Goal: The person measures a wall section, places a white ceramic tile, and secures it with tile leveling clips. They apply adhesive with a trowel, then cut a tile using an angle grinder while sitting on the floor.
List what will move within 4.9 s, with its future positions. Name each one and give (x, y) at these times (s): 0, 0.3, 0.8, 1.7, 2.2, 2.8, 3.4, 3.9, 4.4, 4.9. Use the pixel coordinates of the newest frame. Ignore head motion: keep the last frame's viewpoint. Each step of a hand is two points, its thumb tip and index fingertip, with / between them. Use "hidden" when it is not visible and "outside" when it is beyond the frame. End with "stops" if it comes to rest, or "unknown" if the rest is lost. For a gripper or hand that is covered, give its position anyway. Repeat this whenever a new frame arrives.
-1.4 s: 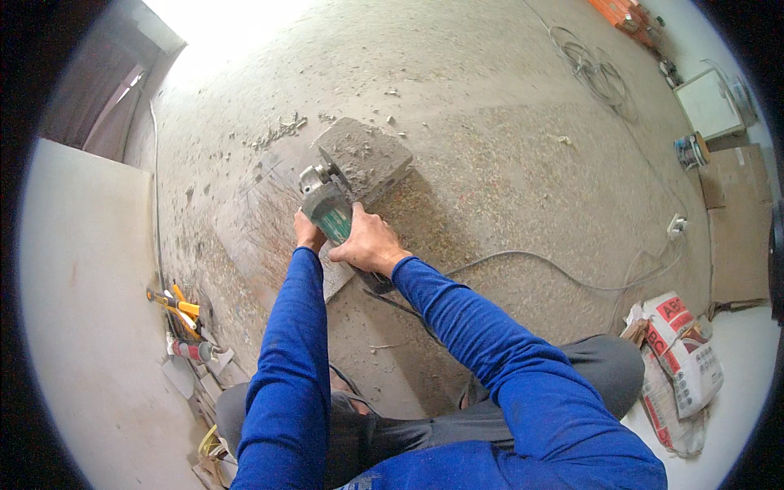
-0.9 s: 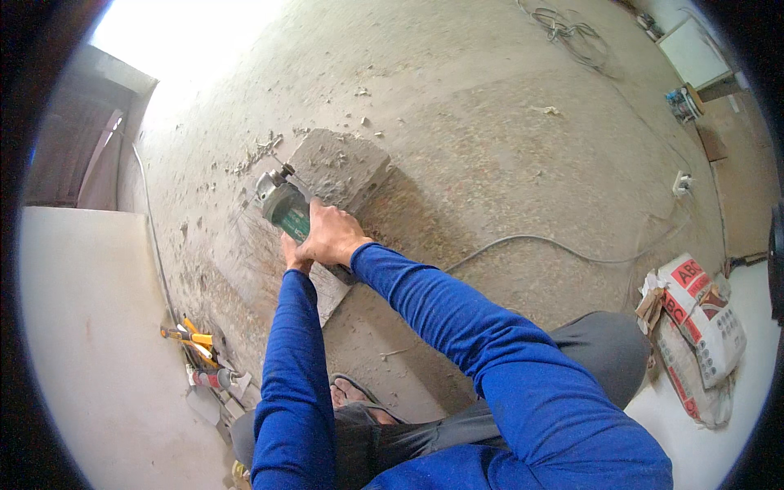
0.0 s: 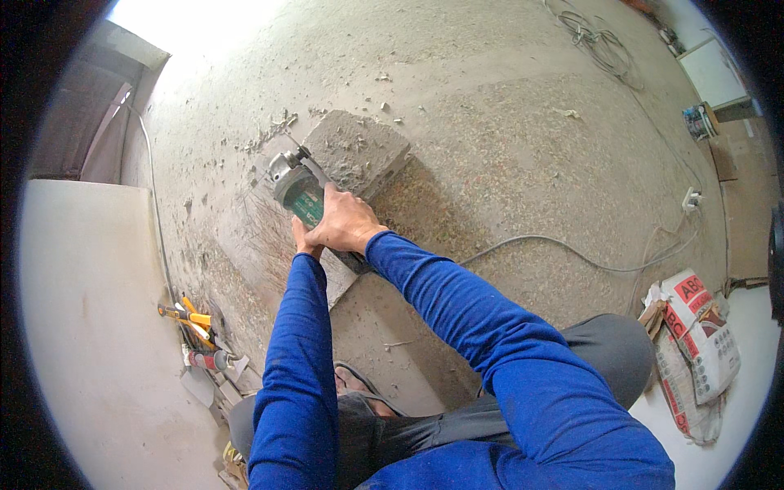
green angle grinder: (306, 201) (309, 202) (312, 205) (316, 209) (318, 210) (321, 213) (324, 216) (324, 217) (328, 219) (322, 215)
right hand: (307, 235)/(333, 197) (310, 240)/(336, 199) (314, 244)/(339, 200) (322, 247)/(344, 207) (324, 250)/(345, 207) (329, 252)/(348, 210) stops

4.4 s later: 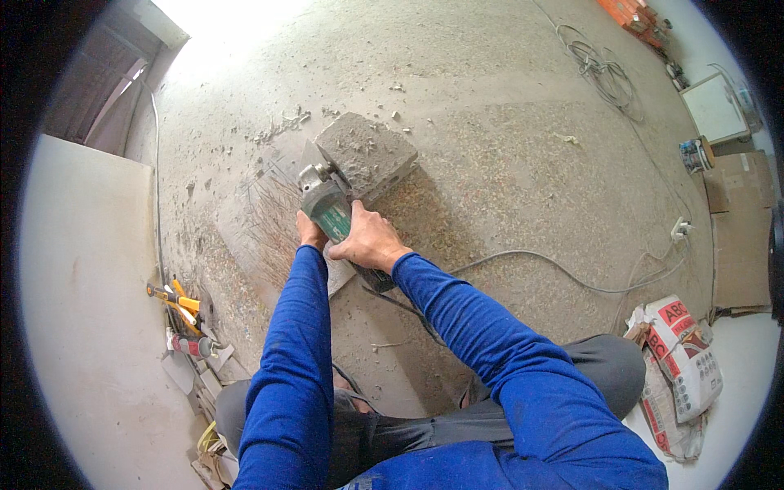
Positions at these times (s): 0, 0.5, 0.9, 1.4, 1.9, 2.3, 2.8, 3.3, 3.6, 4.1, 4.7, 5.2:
green angle grinder: (332, 216) (329, 210) (331, 212) (317, 192) (318, 196) (322, 201) (332, 213) (396, 165) (405, 159) (354, 132) (360, 123) (360, 123)
small grey ceramic tile: (290, 171) (288, 171) (290, 168) (283, 166) (283, 169) (285, 169) (291, 169) (305, 180) (305, 180) (290, 177) (178, 374) (84, 419)
left hand: (318, 198)/(323, 194) (320, 200)/(321, 195) (313, 198)/(320, 194) (306, 201)/(316, 195) (306, 202)/(317, 196) (309, 202)/(319, 198) (316, 198)/(323, 194) (346, 164)/(354, 162) (379, 149)/(403, 151) (311, 191)/(301, 202) (155, 412)/(161, 407) unknown
right hand: (335, 253)/(358, 215) (332, 250)/(355, 212) (332, 251)/(356, 215) (315, 228)/(342, 197) (318, 233)/(343, 201) (322, 241)/(348, 206) (330, 251)/(355, 215) (374, 191)/(407, 164) (382, 181)/(416, 163) (363, 166)/(384, 142) (513, 294)/(527, 262) outside/(547, 487)

